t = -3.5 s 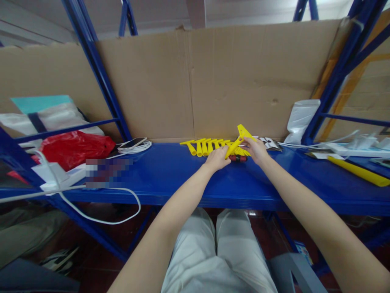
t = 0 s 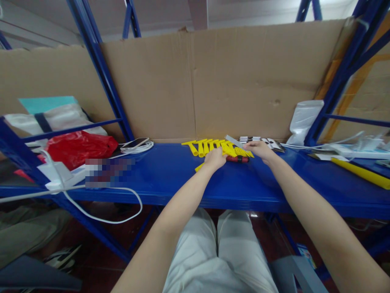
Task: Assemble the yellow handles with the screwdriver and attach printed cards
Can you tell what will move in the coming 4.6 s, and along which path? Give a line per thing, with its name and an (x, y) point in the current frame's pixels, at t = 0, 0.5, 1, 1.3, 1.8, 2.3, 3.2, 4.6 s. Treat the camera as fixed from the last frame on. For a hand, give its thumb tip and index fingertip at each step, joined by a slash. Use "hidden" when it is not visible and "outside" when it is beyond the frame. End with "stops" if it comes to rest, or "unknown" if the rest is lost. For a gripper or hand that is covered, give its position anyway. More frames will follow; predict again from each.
metal scraper blade: (234, 142) (232, 148) (232, 149) (232, 147) (237, 150) (245, 157) (235, 153) (236, 153)
yellow plastic clamp plate: hidden hidden hidden hidden hidden hidden (249, 153) (254, 146)
left hand: (226, 154)/(222, 152) (225, 154)/(221, 144) (227, 154)/(228, 142) (227, 153)/(231, 145) (230, 155)/(234, 147) (237, 159)/(242, 151) (229, 157)/(232, 149) (230, 157)/(226, 152)
right hand: (240, 146)/(242, 148) (238, 151)/(238, 152) (235, 152)/(236, 155) (234, 151)/(236, 154) (236, 149)/(237, 152) (235, 146)/(241, 151) unknown

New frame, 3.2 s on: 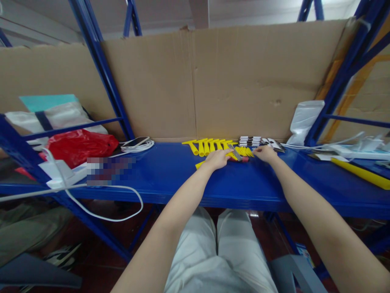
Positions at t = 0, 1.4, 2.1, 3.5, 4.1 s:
yellow plastic clamp plate: (249, 152) (254, 146) (243, 151) (240, 155) (237, 151)
left hand: (229, 156)/(233, 149) (230, 157)/(227, 152) (234, 159)/(230, 157) (235, 158)/(232, 156) (231, 155)/(233, 150)

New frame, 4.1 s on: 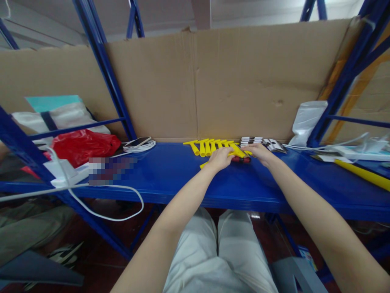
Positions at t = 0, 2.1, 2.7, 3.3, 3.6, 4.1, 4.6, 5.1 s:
yellow plastic clamp plate: (239, 151) (242, 156) (242, 160) (242, 160) (242, 160) (239, 151) stops
left hand: (233, 155)/(234, 151) (236, 158)/(240, 154) (236, 161)/(240, 157) (236, 161)/(240, 158) (237, 160)/(241, 156) (232, 154)/(235, 145) stops

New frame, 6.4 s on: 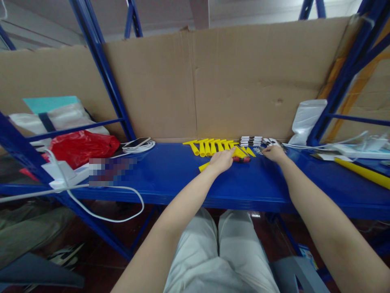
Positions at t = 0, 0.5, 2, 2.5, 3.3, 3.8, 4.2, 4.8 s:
yellow scraper handle: (222, 159) (222, 159) (222, 159) (212, 152) (219, 164) stops
yellow plastic clamp plate: (239, 152) (239, 152) (239, 152) (213, 130) hidden hidden hidden hidden
left hand: (230, 157)/(234, 147) (231, 157)/(235, 147) (231, 157)/(235, 147) (216, 141)/(219, 139) (230, 155)/(229, 152) stops
right hand: (263, 152)/(261, 155) (259, 153)/(256, 152) (257, 153)/(257, 155) (257, 152)/(256, 153) (242, 147)/(241, 146) (238, 152)/(237, 150) stops

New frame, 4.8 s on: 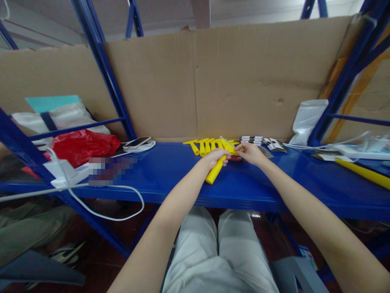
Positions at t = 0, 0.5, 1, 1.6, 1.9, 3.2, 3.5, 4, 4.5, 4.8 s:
red and black screwdriver: (236, 159) (236, 159) (236, 159) (236, 159) (236, 157) (255, 137) (255, 138) (253, 138) stops
left hand: (230, 155)/(230, 153) (230, 155)/(230, 152) (231, 155)/(231, 152) (231, 153)/(229, 150) (224, 152)/(223, 150) (223, 154)/(222, 150) stops
right hand: (237, 151)/(235, 152) (235, 150)/(234, 151) (235, 149)/(236, 151) (237, 145)/(240, 145) (238, 161)/(246, 160) (274, 121)/(272, 129) (273, 122)/(272, 129) (268, 125)/(267, 129) (264, 124)/(265, 128) (264, 126)/(264, 129)

